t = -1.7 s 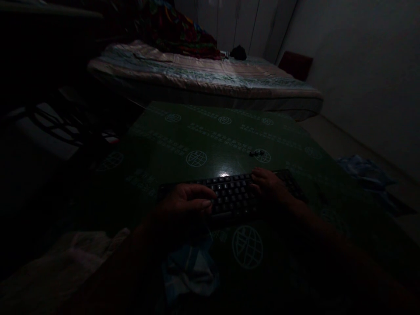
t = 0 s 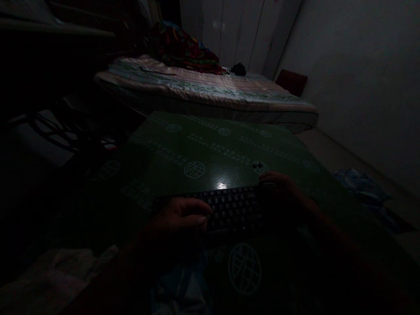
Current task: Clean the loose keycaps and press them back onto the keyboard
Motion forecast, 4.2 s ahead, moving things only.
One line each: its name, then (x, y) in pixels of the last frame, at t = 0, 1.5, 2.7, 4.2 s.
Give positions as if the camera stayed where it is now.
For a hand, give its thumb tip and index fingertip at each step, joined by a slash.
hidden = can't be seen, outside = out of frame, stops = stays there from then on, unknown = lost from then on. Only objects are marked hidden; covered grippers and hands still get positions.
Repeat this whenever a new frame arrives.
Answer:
left hand: (208, 221)/(209, 214) (211, 221)/(213, 210) (210, 221)/(211, 213) (202, 207)/(202, 203)
right hand: (264, 187)/(260, 188) (261, 189)/(259, 189) (257, 197)/(254, 192) (267, 172)/(262, 172)

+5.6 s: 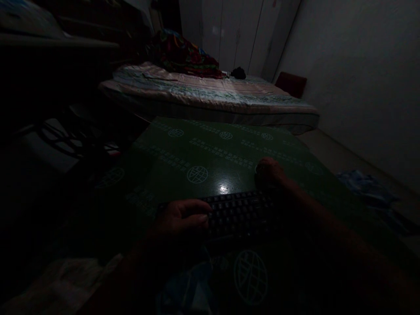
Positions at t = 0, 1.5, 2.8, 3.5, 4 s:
left hand: (208, 218)/(208, 211) (210, 220)/(211, 212) (213, 223)/(214, 211) stops

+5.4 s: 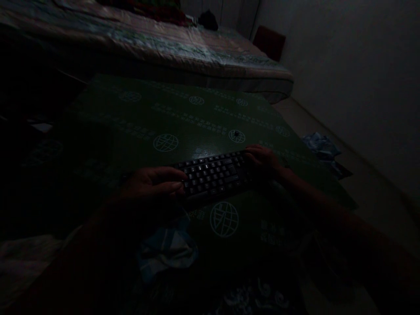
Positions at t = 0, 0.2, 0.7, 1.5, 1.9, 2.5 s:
right hand: (247, 156)/(243, 155) (252, 153)/(248, 154) (247, 139)/(243, 138) unknown

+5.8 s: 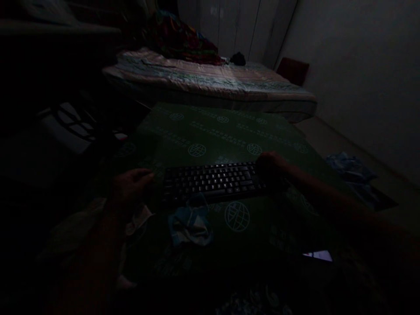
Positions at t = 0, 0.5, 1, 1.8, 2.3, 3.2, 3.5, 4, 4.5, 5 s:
blue and white cloth: (190, 227) (190, 227) (190, 227) (190, 227) (190, 227) (190, 227) (190, 227) (190, 227) (190, 227) (186, 218)
left hand: (155, 176)/(152, 173) (156, 176)/(154, 175) (156, 177)/(153, 177) (154, 179)/(152, 179) (156, 179)/(155, 178) (158, 184)/(159, 182) (158, 185)/(161, 183) (158, 180)/(158, 179) (161, 179)/(160, 180) (165, 180)/(162, 180)

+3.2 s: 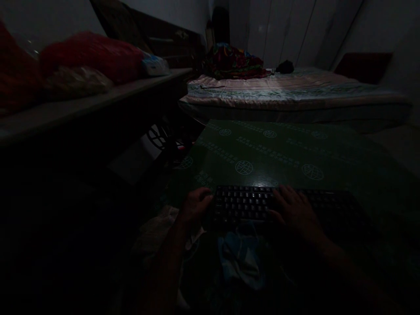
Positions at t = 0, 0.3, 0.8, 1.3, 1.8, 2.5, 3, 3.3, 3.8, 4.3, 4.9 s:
blue and white cloth: (241, 259) (241, 259) (241, 259) (241, 259) (237, 237) (291, 202) (227, 196) (217, 194) (219, 187) (320, 190) (345, 197)
left hand: (212, 196)/(213, 193) (212, 197)/(214, 194) (213, 192)/(211, 189) (215, 191)/(213, 190) (218, 192)/(214, 191) (218, 196)/(216, 193) (218, 198)/(218, 195) (217, 199)/(220, 195) (217, 198)/(218, 194) (219, 196)/(216, 187) (225, 197)/(224, 186)
right hand: (268, 210)/(271, 195) (246, 215)/(251, 196) (215, 223)/(222, 195) (230, 223)/(237, 197) (223, 283)/(221, 259) (292, 212)/(292, 198) (231, 210)/(225, 197) (222, 203)/(217, 199) (217, 201)/(216, 198) (320, 203)/(308, 191) (344, 208)/(333, 199)

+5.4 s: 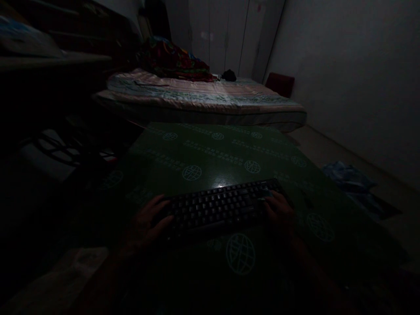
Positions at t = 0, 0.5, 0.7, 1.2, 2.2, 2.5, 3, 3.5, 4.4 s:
black keyboard: (223, 207) (223, 207) (223, 207) (223, 207) (224, 216) (225, 212) (217, 213) (211, 219) (207, 222)
blue and white cloth: (268, 195) (275, 196) (239, 210) (196, 232) (239, 202) (249, 196) (218, 187) (151, 197) (257, 176)
left hand: (171, 217)/(170, 204) (173, 217)/(172, 204) (173, 218)/(172, 205) (167, 212)/(173, 206) (166, 217)/(161, 227) (165, 216)/(165, 224) (161, 218)/(163, 210) (155, 220)/(156, 208) (140, 218)/(133, 204)
right hand: (265, 203)/(262, 199) (278, 206)/(270, 197) (247, 226)/(237, 217) (199, 248)/(188, 244) unknown

